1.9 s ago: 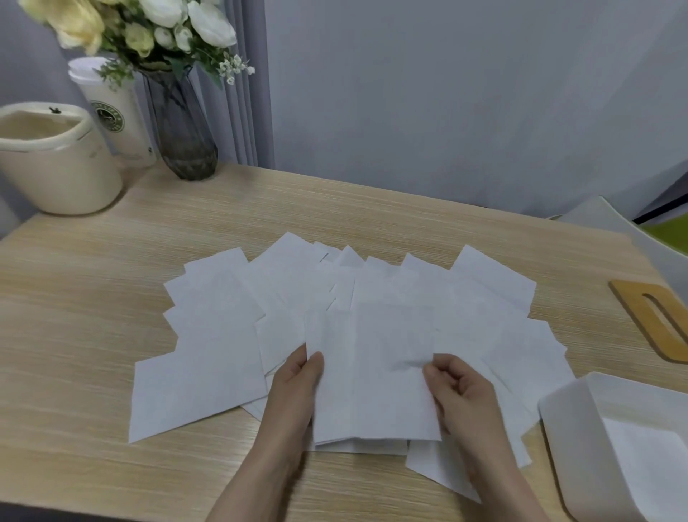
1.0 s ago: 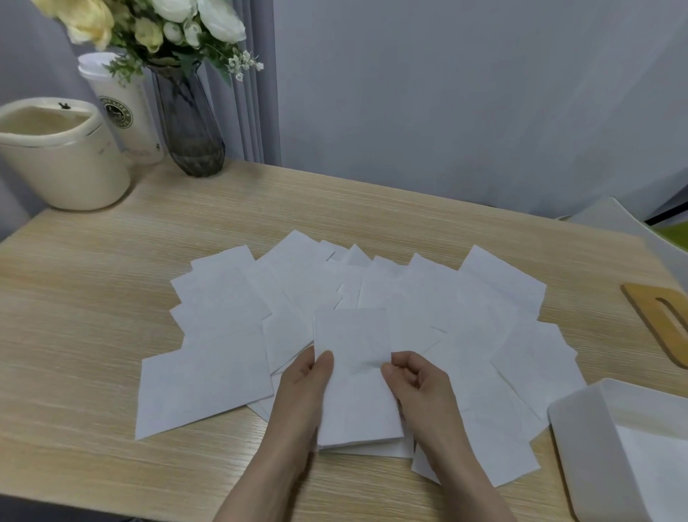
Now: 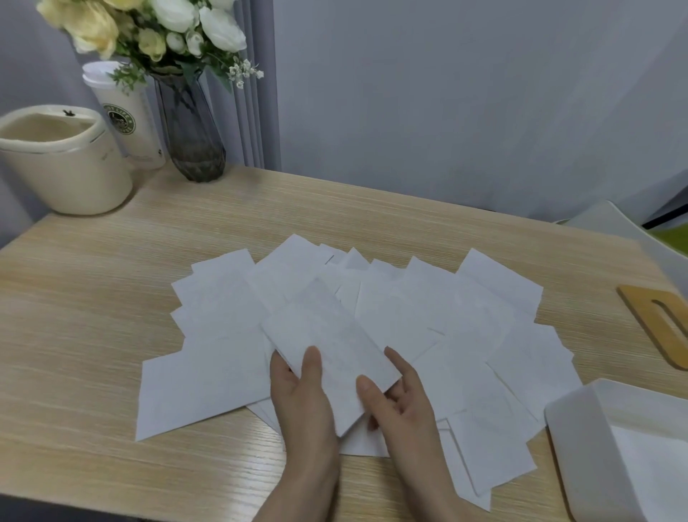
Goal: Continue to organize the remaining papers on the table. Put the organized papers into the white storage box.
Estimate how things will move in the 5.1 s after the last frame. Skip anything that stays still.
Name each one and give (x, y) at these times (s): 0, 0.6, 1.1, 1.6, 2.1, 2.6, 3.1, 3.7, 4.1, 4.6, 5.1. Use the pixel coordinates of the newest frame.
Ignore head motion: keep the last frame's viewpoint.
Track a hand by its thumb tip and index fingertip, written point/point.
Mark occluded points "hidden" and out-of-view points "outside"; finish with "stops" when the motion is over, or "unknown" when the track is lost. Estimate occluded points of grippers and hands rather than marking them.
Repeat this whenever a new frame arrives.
stack of white papers: (330, 355) (366, 365) (414, 362) (570, 382) outside outside (677, 490) stops
left hand: (312, 348)/(307, 330) (319, 351)/(306, 314) (374, 360)/(383, 321) (514, 375)/(526, 345) (642, 427)/(645, 389) (636, 441)/(624, 429) (639, 447)/(597, 442) (666, 456)/(664, 427) (516, 395)/(531, 374) (437, 372)/(448, 359) (428, 363)/(443, 347)
right hand: (356, 385)/(375, 348) (417, 352)/(414, 329) (462, 365)/(451, 339) (617, 395)/(611, 374) outside outside outside outside (615, 428)/(613, 399) (459, 386)/(488, 348) (467, 383)/(491, 349)

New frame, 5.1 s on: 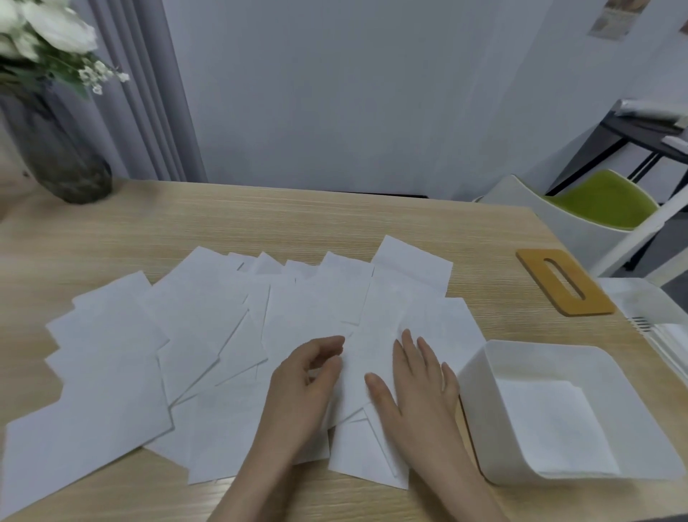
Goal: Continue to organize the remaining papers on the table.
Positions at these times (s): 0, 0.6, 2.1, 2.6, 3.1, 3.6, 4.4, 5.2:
stack of white papers: (374, 350) (355, 359) (313, 375) (316, 380) (321, 381) (322, 381) (295, 374) (302, 374)
white paper sheet: hidden (405, 407) (396, 382) (374, 359) hidden hidden hidden hidden
white paper sheet: hidden hidden (333, 286) (333, 286) (333, 286) (333, 286) (333, 286) (361, 324)
left hand: (334, 358)/(346, 339) (327, 369)/(341, 355) (289, 371)/(301, 355) (294, 375)/(311, 361) (281, 354)/(308, 362) (287, 362)/(308, 368) (261, 364)/(276, 354) (268, 366)/(285, 357)
right hand: (374, 370)/(399, 331) (324, 481)/(306, 398) (422, 360)/(412, 367) (391, 357)/(383, 344) (343, 371)/(332, 358) (341, 369)/(328, 360) (354, 349)/(351, 330) (382, 390)/(372, 370)

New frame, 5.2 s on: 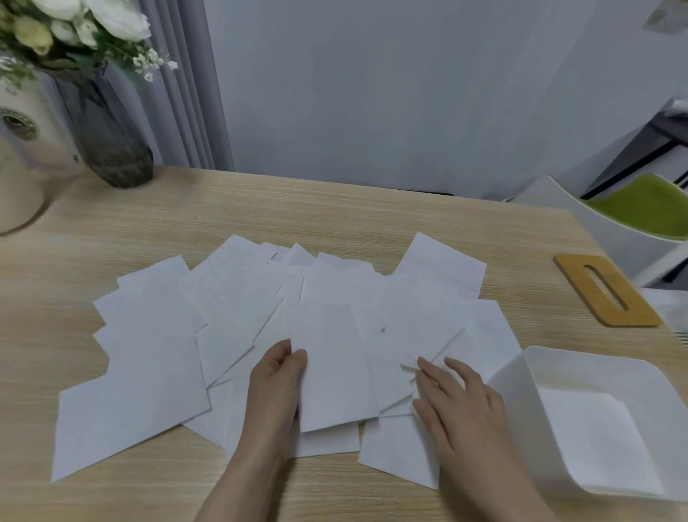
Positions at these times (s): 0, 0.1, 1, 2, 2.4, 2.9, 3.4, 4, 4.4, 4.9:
stack of white papers: (333, 366) (337, 368) (353, 377) (353, 377) (353, 372) (350, 374) (357, 377) (335, 350) (350, 349) (456, 349)
white paper sheet: (409, 321) (415, 335) (431, 356) (354, 371) (354, 366) hidden hidden hidden hidden hidden
left hand: (302, 356)/(320, 348) (307, 359)/(323, 350) (323, 362)/(338, 355) (309, 349)/(329, 343) (313, 355)/(328, 343) (320, 363)/(328, 345) (334, 358)/(345, 342) (321, 343)/(318, 325) (321, 339)/(308, 318) (385, 338)/(377, 292)
right hand: (416, 389)/(404, 368) (425, 410)/(418, 418) (432, 370)/(443, 353) (382, 368)/(373, 374) (383, 364)/(373, 372) (379, 367)/(371, 367) (380, 356)/(382, 320) (367, 370)/(392, 330) (396, 369)/(390, 346) (503, 360)/(507, 337)

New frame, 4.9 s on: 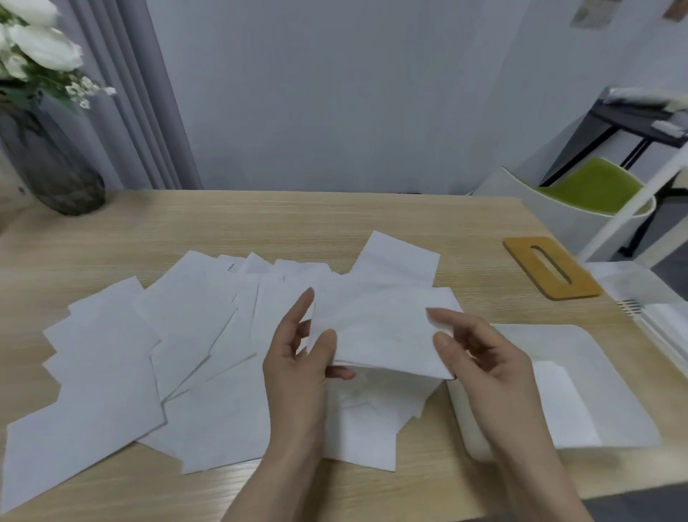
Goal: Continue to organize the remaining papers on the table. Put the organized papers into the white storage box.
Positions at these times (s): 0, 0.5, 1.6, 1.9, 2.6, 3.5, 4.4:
stack of white papers: (382, 330) (519, 358) (519, 400) (518, 400) (517, 401) (544, 405) (544, 405)
left hand: (329, 331)/(313, 287) (497, 371)/(507, 350) (545, 411)/(507, 396) (545, 412)/(498, 404) (540, 412)/(504, 412) (441, 383)/(441, 355) (304, 364)/(314, 347)
right hand: (433, 337)/(431, 315) (588, 360)/(582, 348) (602, 391)/(566, 378) (611, 396)/(570, 374) (587, 382)/(558, 377) (484, 362)/(476, 332) (371, 357)/(377, 319)

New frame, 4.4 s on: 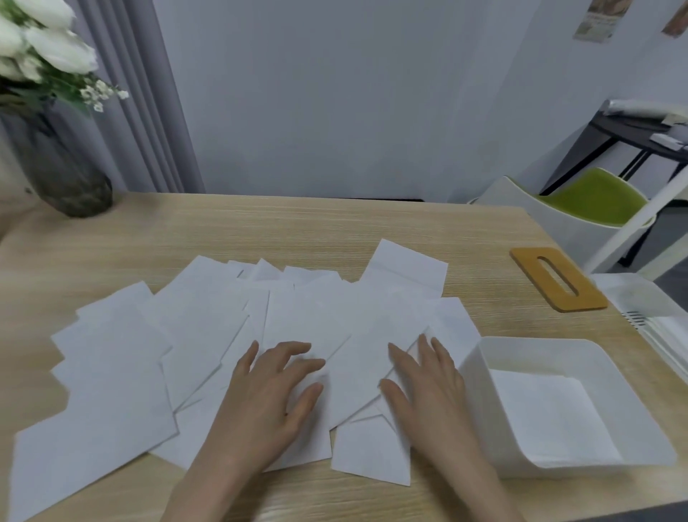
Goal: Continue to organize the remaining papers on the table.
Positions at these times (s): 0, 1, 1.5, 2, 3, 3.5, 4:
stack of white papers: (363, 368) (363, 368) (403, 342) (357, 355) (148, 418) (8, 474) outside
left hand: (319, 376)/(328, 358) (383, 387)/(382, 380) (390, 344)/(388, 349) (328, 345)/(328, 349) (109, 430)/(96, 406) outside outside
right hand: (385, 369)/(390, 330) (404, 380)/(420, 337) (398, 369)/(411, 332) (366, 357)/(380, 326) (214, 401)/(187, 366) (113, 408)/(100, 369) (101, 403)/(92, 383)

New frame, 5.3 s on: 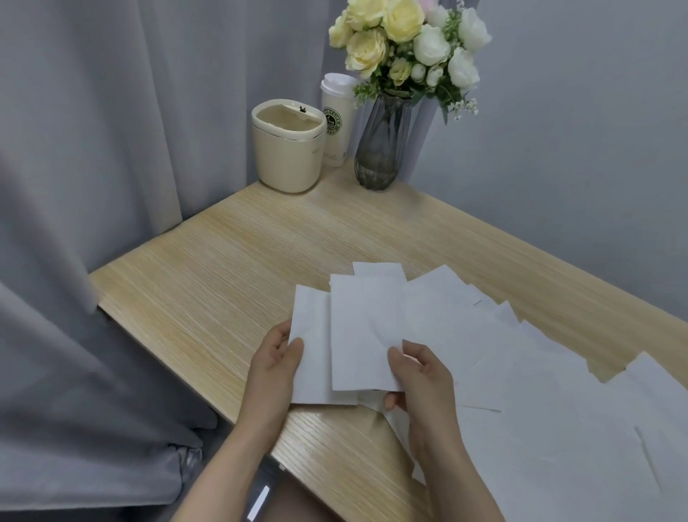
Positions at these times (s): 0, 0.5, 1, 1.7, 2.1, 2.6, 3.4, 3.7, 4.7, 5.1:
stack of white papers: (317, 347) (325, 345) (327, 345) (326, 344) (326, 346) (333, 345) (420, 368) (403, 375) (425, 368) (453, 386)
white paper sheet: (382, 315) (382, 315) (382, 315) (382, 315) (386, 318) (426, 327) (530, 355) (464, 364) hidden hidden
left hand: (300, 338)/(307, 320) (292, 332)/(304, 320) (297, 333)/(307, 320) (296, 336)/(304, 321) (297, 336)/(305, 322) (302, 336)/(309, 321) (387, 359)/(398, 344) (384, 356)/(395, 342) (398, 366)/(398, 345) (421, 371)/(428, 351)
right hand: (391, 349)/(385, 347) (353, 356)/(354, 358) (353, 355)/(355, 356) (398, 339)/(415, 319) (398, 341)/(406, 330) (446, 358)/(447, 364) (538, 403)/(532, 400) (480, 402)/(475, 401) (447, 415)/(448, 416) (474, 391)/(498, 356)

